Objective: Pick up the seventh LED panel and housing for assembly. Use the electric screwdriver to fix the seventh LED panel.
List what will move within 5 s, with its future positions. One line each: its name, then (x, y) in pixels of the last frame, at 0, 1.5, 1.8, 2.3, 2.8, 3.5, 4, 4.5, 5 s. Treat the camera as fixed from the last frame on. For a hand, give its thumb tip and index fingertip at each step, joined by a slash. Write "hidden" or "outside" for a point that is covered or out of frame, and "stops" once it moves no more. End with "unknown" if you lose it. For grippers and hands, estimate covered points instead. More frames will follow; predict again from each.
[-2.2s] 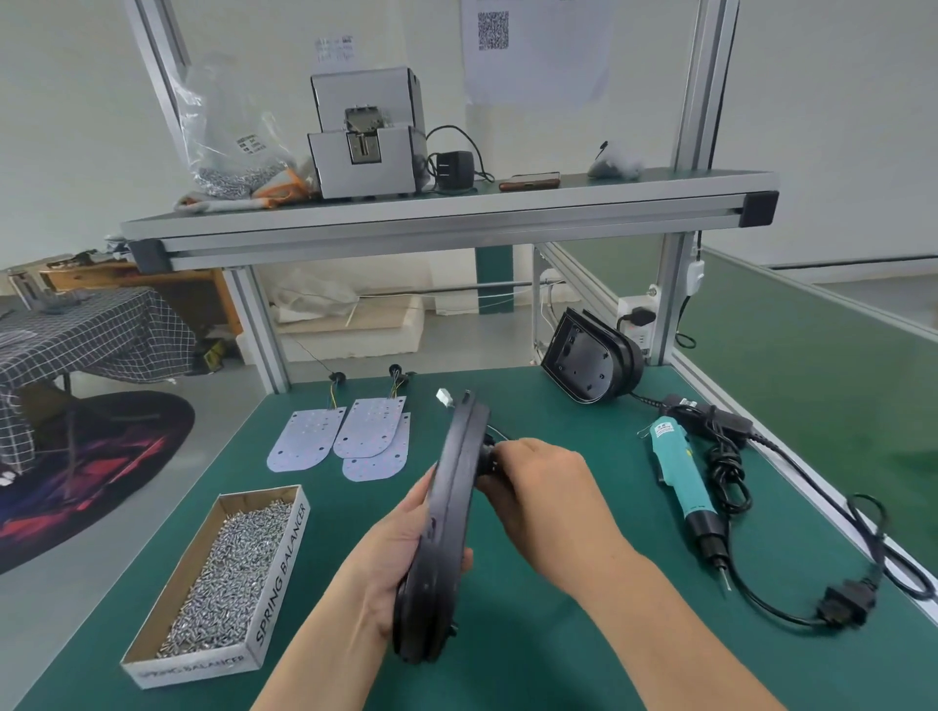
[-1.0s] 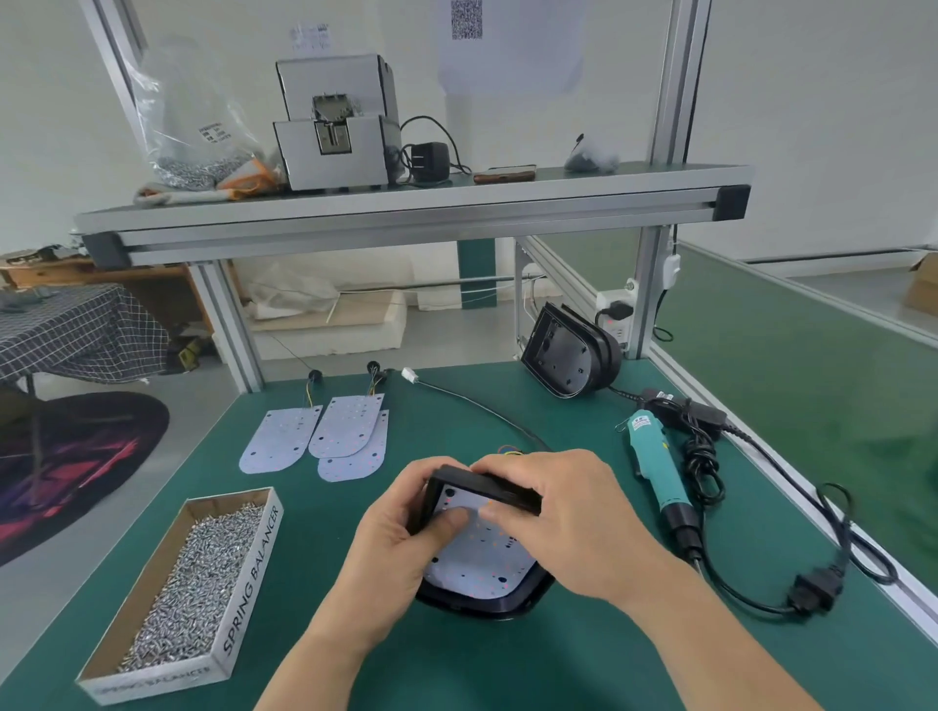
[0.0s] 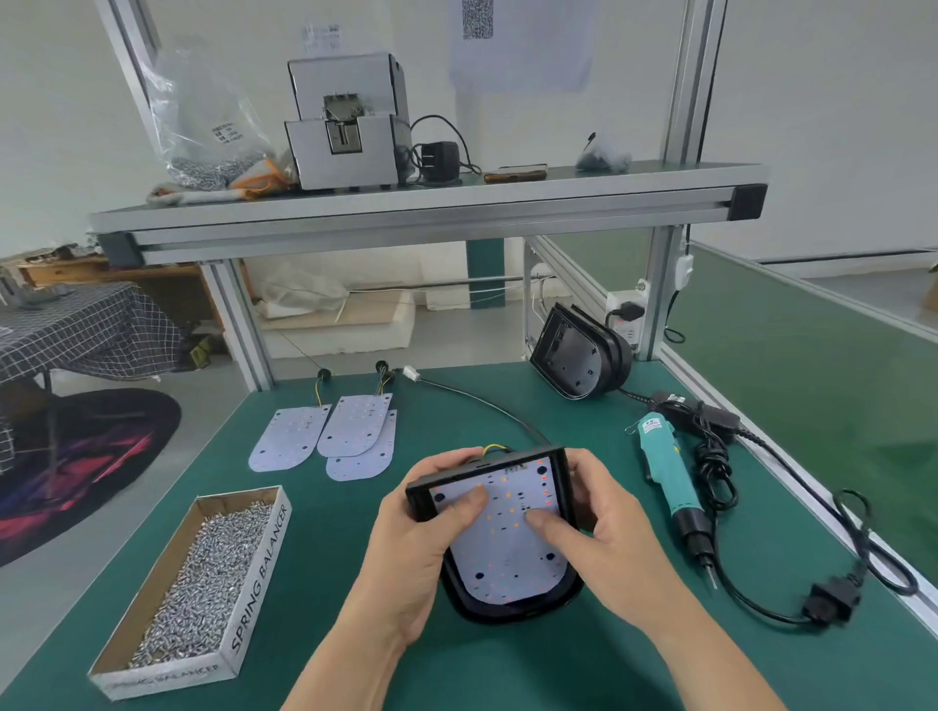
black lamp housing with white LED panel: (498, 535) (507, 553) (508, 551) (510, 552) (509, 552) (519, 570) stops
teal electric screwdriver: (673, 476) (673, 476) (673, 476) (673, 476) (673, 476) (673, 476) (657, 477) (657, 431) (678, 406)
few small silver screws: hidden hidden hidden (229, 533) (290, 491) (509, 513) (501, 511) (512, 521) (531, 522)
left hand: (491, 497)/(480, 457) (229, 540)/(239, 543) (223, 527)/(223, 548) (229, 516)/(210, 548) (295, 473)/(300, 497) (510, 513)/(516, 510) (499, 505)/(513, 506) (511, 522)/(513, 516) (527, 538)/(526, 523)
right hand: (530, 514)/(529, 476) (532, 528)/(539, 518) (532, 527)/(537, 518) (530, 528)/(537, 518) (529, 528)/(538, 518) (549, 490)/(558, 514) (630, 472)/(652, 473) (628, 400)/(618, 400) (639, 369)/(656, 388)

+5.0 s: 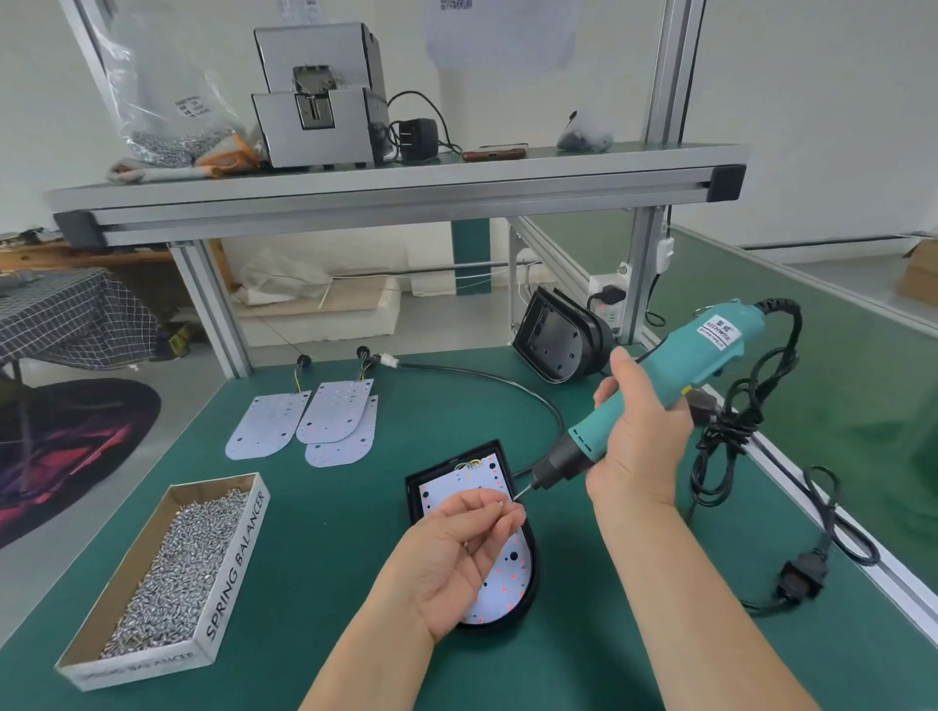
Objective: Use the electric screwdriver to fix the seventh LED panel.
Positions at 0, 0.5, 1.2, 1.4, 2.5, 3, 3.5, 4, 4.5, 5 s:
black lamp housing with white LED panel: (495, 557) (495, 557) (495, 557) (495, 557) (498, 531) (496, 534) (498, 537) (488, 542) (466, 528) (466, 528)
teal electric screwdriver: (652, 386) (648, 392) (646, 397) (651, 375) (558, 367) (544, 368) (537, 367) (630, 395) (635, 435) (630, 445)
few small silver screws: (509, 503) (506, 503) (502, 500) hidden hidden hidden hidden hidden (473, 535) (472, 551)
left hand: (504, 519)/(504, 505) (506, 519)/(509, 509) (500, 507)/(496, 491) (475, 488)/(466, 472) (504, 497)/(480, 498) (502, 496)/(481, 497) (503, 494)/(483, 492) (501, 506)/(486, 488) (443, 538)/(457, 525) (460, 562)/(482, 563)
right hand: (615, 349)/(632, 368) (612, 356)/(630, 377) (608, 365)/(623, 386) (613, 346)/(627, 363) (525, 360)/(539, 380) (514, 360)/(529, 381) (503, 366)/(525, 388) (598, 364)/(606, 387) (609, 401)/(611, 417) (604, 411)/(604, 434)

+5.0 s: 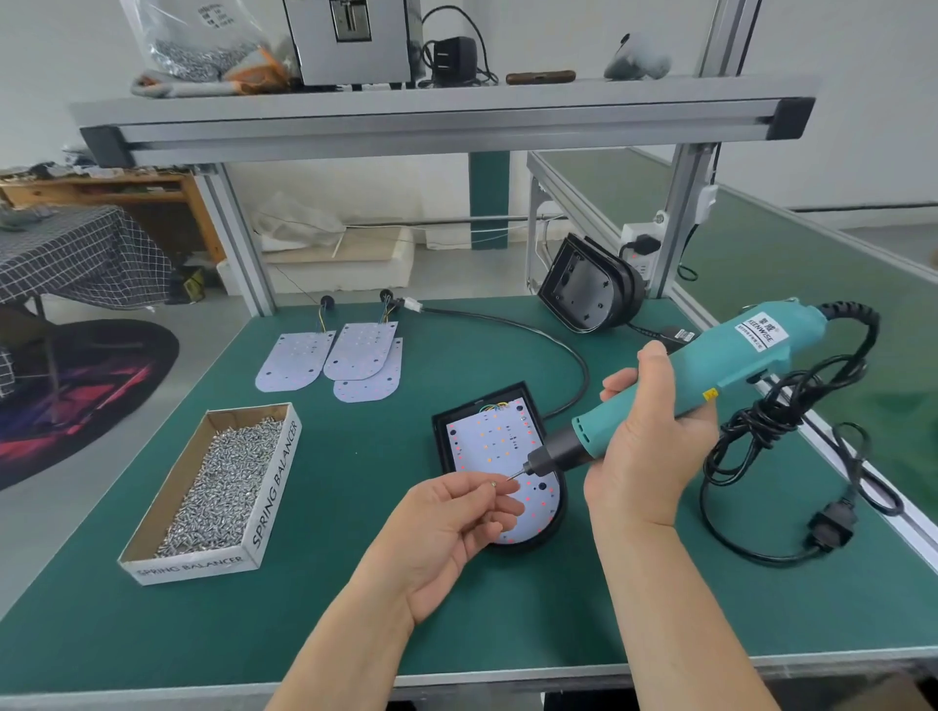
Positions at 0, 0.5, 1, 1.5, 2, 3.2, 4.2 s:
black lamp housing with white LED panel: (498, 459) (498, 459) (498, 459) (502, 468) (517, 466) (514, 469) (508, 461)
teal electric screwdriver: (682, 378) (681, 381) (682, 377) (657, 369) (628, 367) (591, 362) (678, 390)
few small silver screws: (506, 481) (509, 488) (527, 484) hidden hidden hidden (438, 472)
left hand: (493, 491)/(516, 492) (504, 494)/(524, 494) (502, 497)/(532, 491) (447, 455)/(418, 491) (506, 460)/(471, 466) (512, 458)/(487, 458) (435, 476)/(447, 463)
right hand: (653, 346)/(651, 370) (651, 349)/(649, 372) (651, 347)/(648, 372) (619, 347)/(619, 364) (583, 350)/(587, 370) (550, 360)/(565, 390) (656, 353)/(644, 380)

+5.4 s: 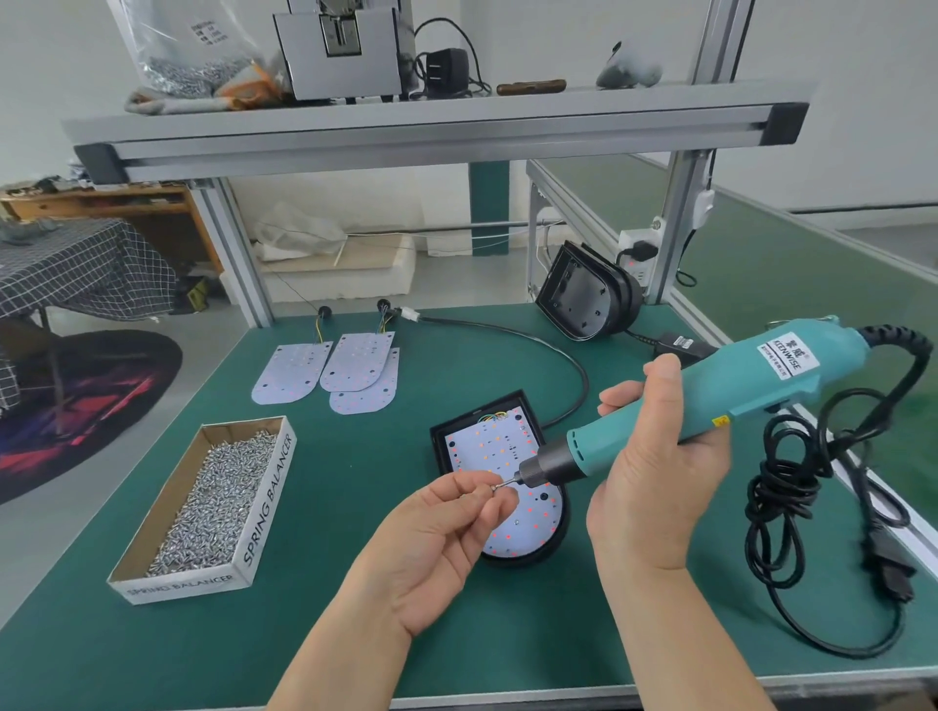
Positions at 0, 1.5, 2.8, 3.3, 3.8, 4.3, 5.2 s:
black lamp housing with white LED panel: (501, 472) (503, 481) (518, 500) (519, 497) (528, 490) (522, 488) (517, 455)
teal electric screwdriver: (701, 396) (689, 350) (508, 312) (534, 305) (687, 393) stops
left hand: (492, 498)/(500, 485) (487, 463)/(435, 458) (501, 471)/(494, 462) (500, 467)/(493, 462) (494, 462)/(493, 459) (492, 455)/(490, 456) (455, 421)/(456, 472)
right hand: (667, 359)/(656, 383) (664, 322)/(653, 346) (479, 310)/(495, 335) (502, 302)/(508, 321) (666, 393)/(704, 388) (564, 375)/(569, 352) (565, 472)/(567, 461)

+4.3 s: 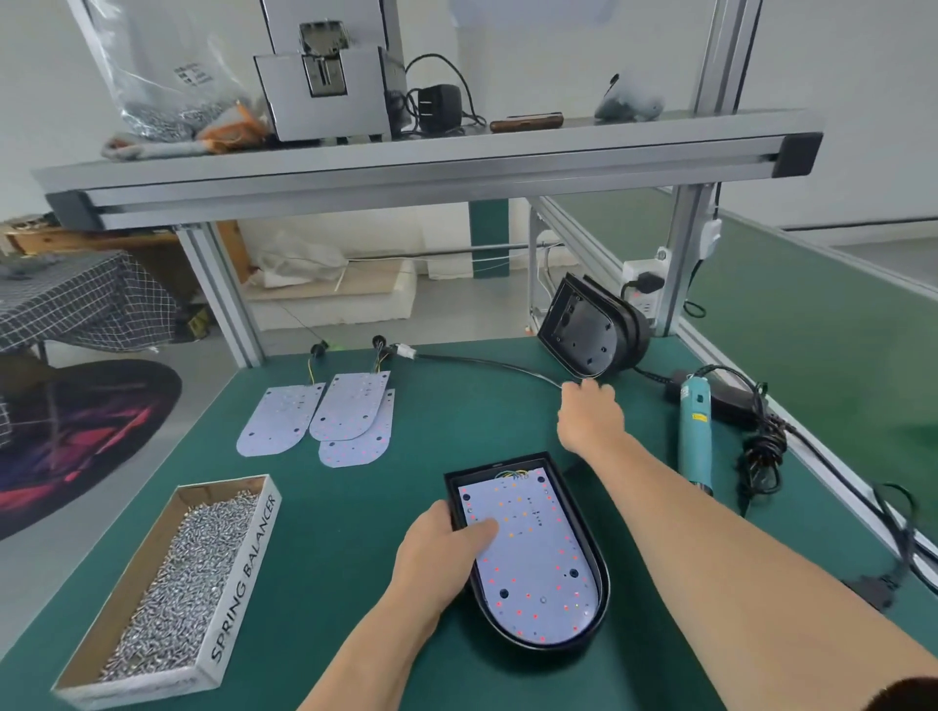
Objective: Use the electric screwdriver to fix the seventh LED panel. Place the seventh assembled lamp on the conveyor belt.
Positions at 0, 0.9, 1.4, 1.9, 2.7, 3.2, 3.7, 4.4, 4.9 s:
black lamp housing with white LED panel: (528, 551) (521, 520) (664, 441) hidden hidden outside hidden hidden hidden
empty black lamp housing: (585, 330) (585, 330) (585, 330) (585, 330) (585, 330) (585, 330) (585, 330) (581, 330) (562, 357)
left hand: (493, 523)/(490, 520) (451, 483)/(453, 539) (459, 510)/(473, 530) unknown
right hand: (570, 418)/(574, 393) (575, 542)/(577, 527) (731, 481)/(730, 453) unknown

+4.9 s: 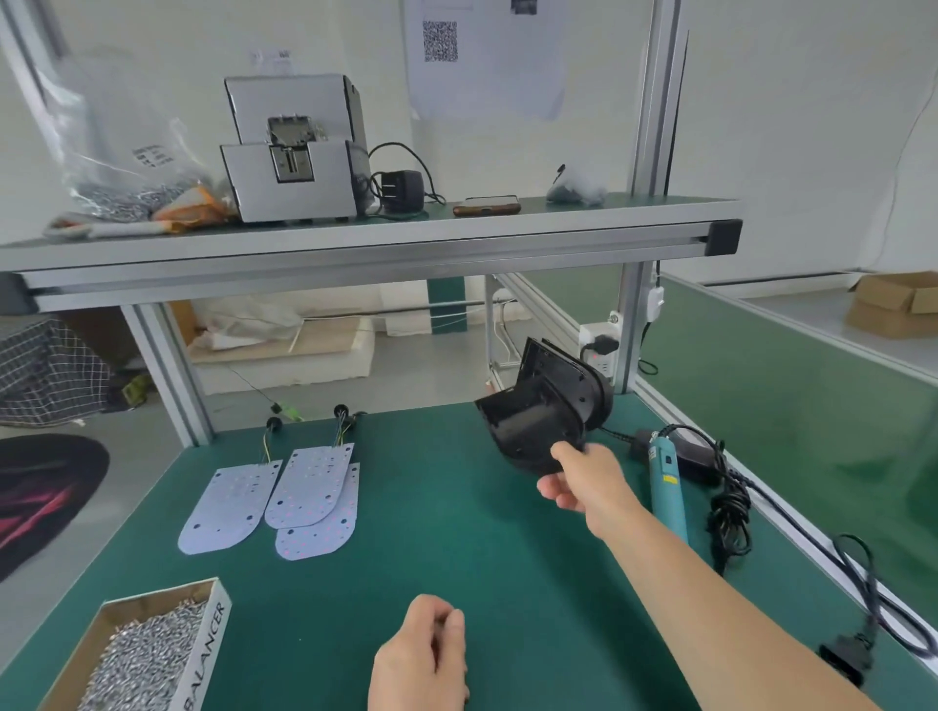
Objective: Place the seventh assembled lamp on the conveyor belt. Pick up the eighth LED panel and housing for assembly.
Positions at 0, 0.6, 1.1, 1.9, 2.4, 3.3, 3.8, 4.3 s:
empty black lamp housing: (531, 424) (488, 549) (481, 585) (484, 569) (484, 555) stops
white LED panel with cable: (309, 485) (309, 485) (309, 485) (309, 485) (317, 479) (308, 477) (301, 456) (319, 458)
left hand: (448, 613)/(455, 629) (463, 600)/(472, 561) (450, 633)/(456, 649) (389, 553)/(377, 550) (350, 466)/(278, 466) (338, 483)/(282, 488) (337, 466)/(270, 445) (363, 468)/(263, 418)
right hand: (558, 454)/(555, 457) (519, 588)/(519, 604) (517, 542)/(540, 564) (517, 548)/(507, 510) (522, 538)/(511, 505) (520, 540)/(508, 507) (521, 538)/(511, 505) (524, 538)/(514, 502)

